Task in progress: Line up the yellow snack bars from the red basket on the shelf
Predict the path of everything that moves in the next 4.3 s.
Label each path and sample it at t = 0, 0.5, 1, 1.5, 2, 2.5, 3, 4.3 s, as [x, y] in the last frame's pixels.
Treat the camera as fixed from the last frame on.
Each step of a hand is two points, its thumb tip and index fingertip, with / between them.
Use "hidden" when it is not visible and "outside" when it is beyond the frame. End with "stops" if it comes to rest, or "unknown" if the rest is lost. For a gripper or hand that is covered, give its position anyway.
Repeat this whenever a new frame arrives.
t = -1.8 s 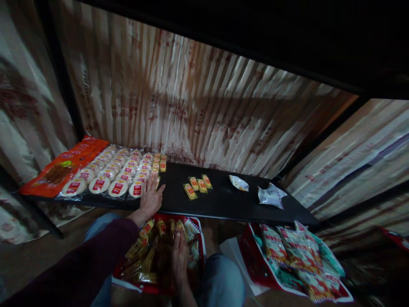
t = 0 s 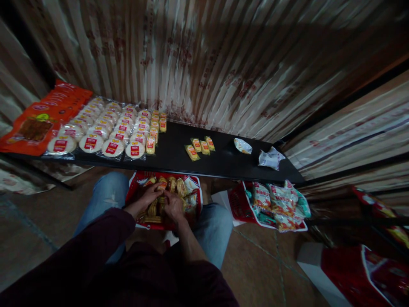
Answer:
yellow snack bar with red label: [162, 184] [163, 191] [162, 187] [164, 187] [163, 188] [158, 190] [151, 202] [159, 201]
left hand: [163, 192]/[164, 185] [161, 192]/[164, 186] [158, 185]/[157, 177] [160, 188]/[160, 180] [161, 191]/[159, 184] [161, 196]/[160, 189] [152, 203]/[152, 199] [155, 205]/[159, 196]
right hand: [167, 200]/[162, 191] [173, 190]/[171, 184] [169, 193]/[169, 191] [165, 195]/[166, 187] [164, 196]/[168, 187] [159, 203]/[161, 191] [161, 211]/[156, 201] [155, 210]/[161, 198]

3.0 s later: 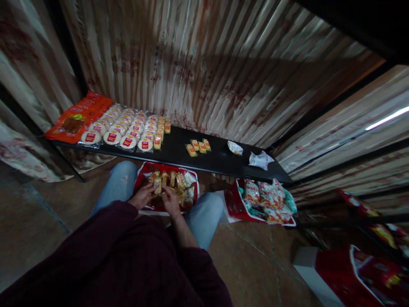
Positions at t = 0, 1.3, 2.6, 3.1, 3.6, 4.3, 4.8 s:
yellow snack bar with red label: [157, 185] [163, 185] [173, 179] [182, 160] [183, 141] [173, 127] [172, 126]
left hand: [158, 186]/[157, 184] [161, 187]/[163, 182] [165, 184]/[170, 182] [176, 167]/[180, 163] [177, 147]/[180, 141] [175, 133]/[175, 132] [175, 133]/[174, 132]

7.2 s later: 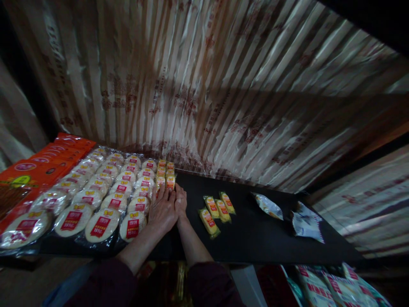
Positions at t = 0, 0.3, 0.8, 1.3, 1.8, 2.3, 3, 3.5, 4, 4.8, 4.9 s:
yellow snack bar with red label: hidden hidden hidden [164, 287] [164, 287] [160, 289] outside outside outside [175, 303] [173, 306]
left hand: [177, 200]/[176, 193] [179, 202]/[177, 194] [195, 257]/[195, 237] outside [160, 305]/[158, 304] [159, 300]/[158, 294] outside/[157, 293] [143, 290]/[150, 288] [149, 301]/[149, 293] outside/[161, 294] outside/[162, 293]
right hand: [173, 192]/[172, 184] [176, 195]/[176, 185] [187, 237]/[183, 222] outside/[171, 302] outside/[167, 296] outside/[165, 297] [171, 303]/[170, 284] outside/[165, 289] outside/[167, 302] outside/[179, 299] outside/[178, 299]

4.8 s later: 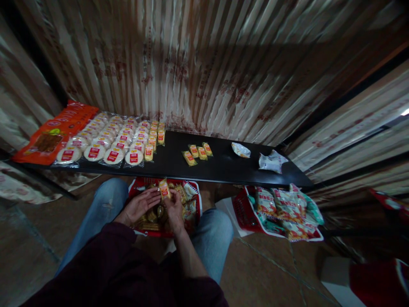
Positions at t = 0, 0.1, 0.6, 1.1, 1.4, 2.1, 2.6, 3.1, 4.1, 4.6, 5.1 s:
yellow snack bar with red label: [164, 190] [163, 191] [157, 195] [156, 195] [156, 195] [161, 194] [167, 190] [170, 170] [166, 144] [164, 139] [162, 141]
left hand: [151, 195]/[157, 189] [151, 195]/[157, 189] [154, 199]/[154, 192] [153, 199]/[155, 191] [154, 199]/[155, 193] [157, 199]/[158, 193] [161, 195]/[163, 190] [165, 179]/[168, 172] [167, 153]/[168, 147] unknown
right hand: [165, 197]/[168, 192] [165, 197]/[167, 192] [161, 200]/[158, 197] [163, 200]/[159, 196] [163, 200]/[159, 197] [164, 201]/[163, 194] [165, 199]/[168, 193] [170, 175]/[172, 169] [168, 151]/[170, 143] [168, 146]/[167, 139] [167, 147]/[165, 141]

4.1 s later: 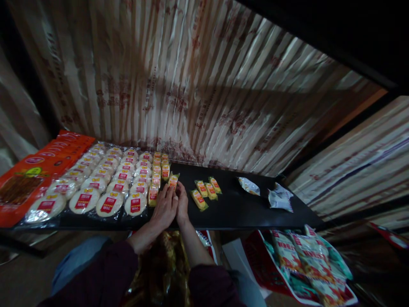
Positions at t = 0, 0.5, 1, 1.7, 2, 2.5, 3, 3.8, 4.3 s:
yellow snack bar with red label: [172, 183] [168, 176] [166, 177] [165, 176] [165, 176] [166, 176] [166, 176] [165, 180] [165, 180]
right hand: [174, 192]/[176, 182] [173, 185]/[171, 176] [172, 185]/[169, 177] [170, 183]/[168, 174] [171, 183]/[171, 173] [169, 181]/[168, 170] [169, 182]/[168, 172] [177, 195]/[173, 185] [174, 204]/[171, 191]

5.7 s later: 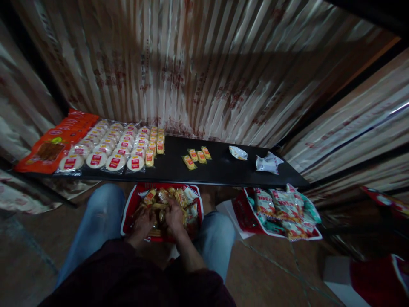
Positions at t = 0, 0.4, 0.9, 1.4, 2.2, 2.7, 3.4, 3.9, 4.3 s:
yellow snack bar with red label: [160, 206] [161, 217] [157, 213] [156, 214] [158, 209] [161, 202] [165, 203] stops
left hand: [154, 213]/[155, 210] [158, 220]/[157, 211] [153, 212]/[155, 204] [152, 212]/[157, 207] [159, 208]/[158, 204] [159, 205]/[158, 202] [158, 202]/[158, 198] stops
right hand: [169, 208]/[165, 200] [168, 212]/[165, 204] [159, 214]/[156, 208] [159, 211]/[157, 214] [160, 213]/[156, 206] [161, 206]/[160, 200] [173, 199]/[169, 199] stops

